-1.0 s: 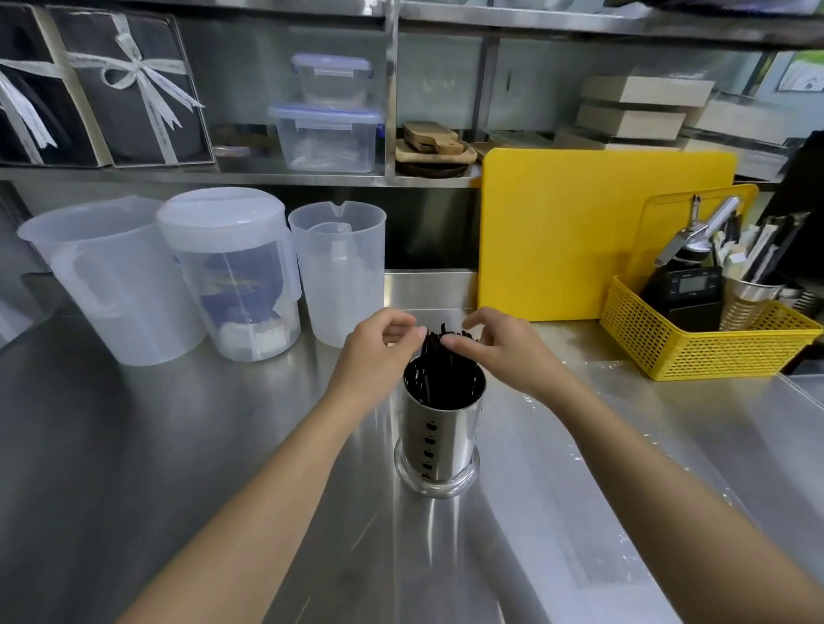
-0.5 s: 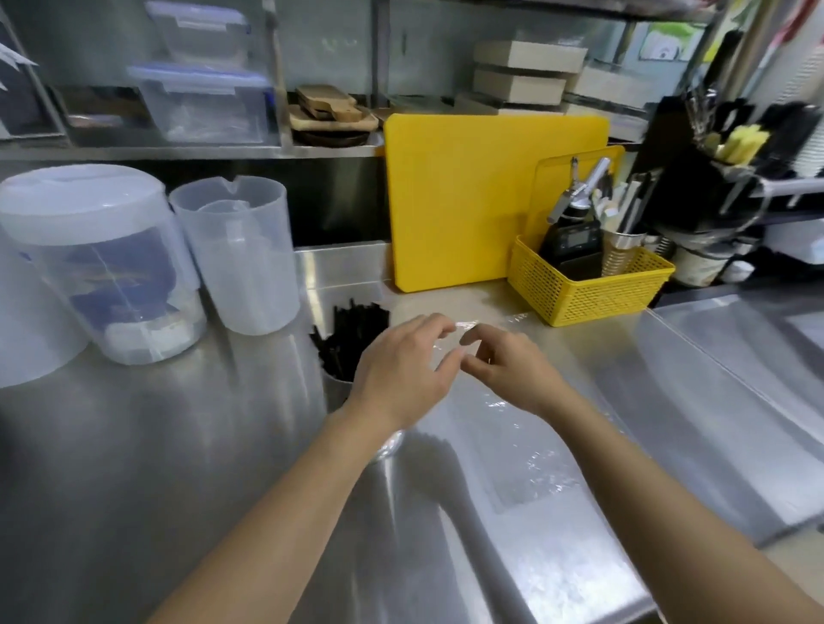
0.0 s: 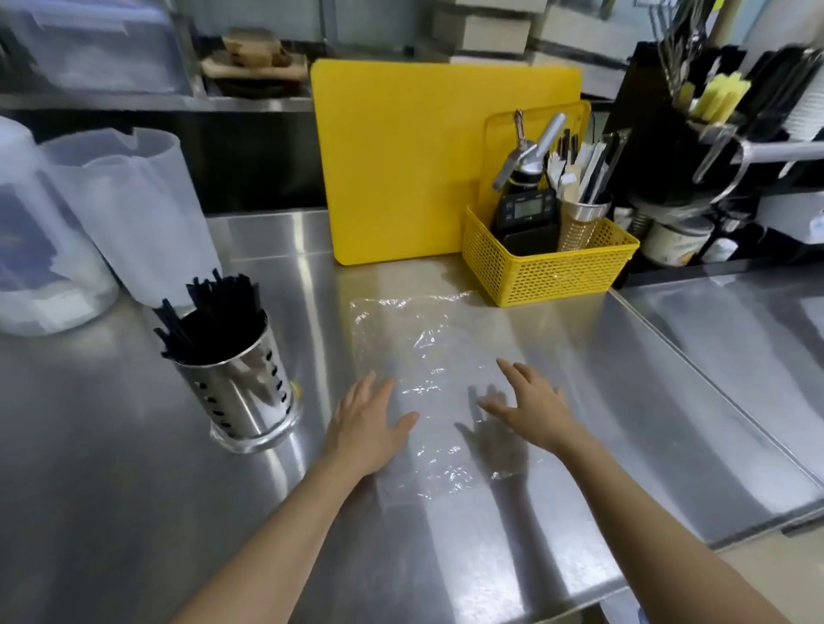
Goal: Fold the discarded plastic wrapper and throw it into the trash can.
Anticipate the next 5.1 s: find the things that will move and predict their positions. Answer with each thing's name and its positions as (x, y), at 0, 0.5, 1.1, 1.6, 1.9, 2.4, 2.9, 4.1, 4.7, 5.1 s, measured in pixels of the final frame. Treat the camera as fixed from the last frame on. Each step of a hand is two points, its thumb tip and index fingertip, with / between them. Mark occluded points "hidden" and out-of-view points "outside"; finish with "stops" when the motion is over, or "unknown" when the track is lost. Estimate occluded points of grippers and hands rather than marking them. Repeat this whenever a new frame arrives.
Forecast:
clear plastic wrapper: (431, 389) (453, 412) (460, 432) (441, 423) (458, 421) (455, 470) (450, 470) (439, 379) (449, 436) (426, 415)
left hand: (414, 408)/(391, 372) (399, 408)/(368, 397) (379, 403)/(392, 408) (364, 396)/(378, 392) (378, 410)/(376, 404) (356, 402)/(370, 401) (400, 394)/(397, 364) (386, 376)/(390, 361) (408, 411)/(393, 382) (387, 396)/(373, 376)
right hand: (480, 394)/(498, 357) (516, 396)/(526, 406) (521, 411)/(543, 399) (522, 413)/(526, 396) (537, 404)/(536, 399) (549, 429)/(544, 427) (501, 408)/(486, 376) (491, 390)/(482, 374) (486, 391)/(479, 386) (464, 406)/(455, 390)

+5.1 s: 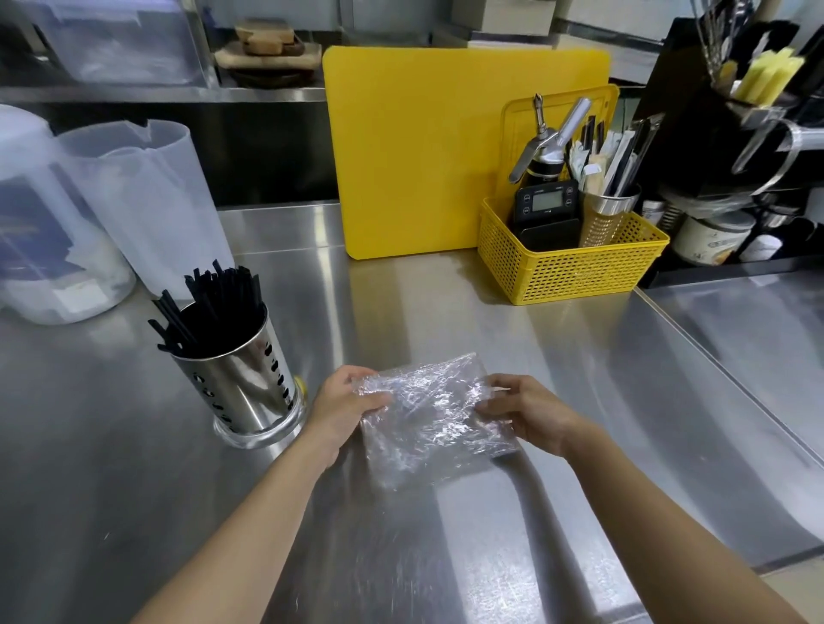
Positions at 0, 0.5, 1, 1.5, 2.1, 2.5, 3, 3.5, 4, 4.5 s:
clear plastic wrapper: (434, 419) (428, 444) (426, 403) (448, 435) (367, 456) (383, 477) (588, 486) outside outside outside
left hand: (394, 398)/(379, 377) (426, 435)/(424, 431) (406, 382)/(390, 392) (392, 412)/(396, 407) (345, 476)/(339, 429) (365, 496)/(358, 451) (572, 503)/(555, 463) outside outside/(763, 615) outside
right hand: (474, 412)/(465, 395) (462, 402)/(452, 395) (455, 405)/(457, 398) (475, 412)/(466, 403) (425, 422)/(396, 409) (425, 486)/(437, 459) (629, 506)/(655, 502) outside outside outside

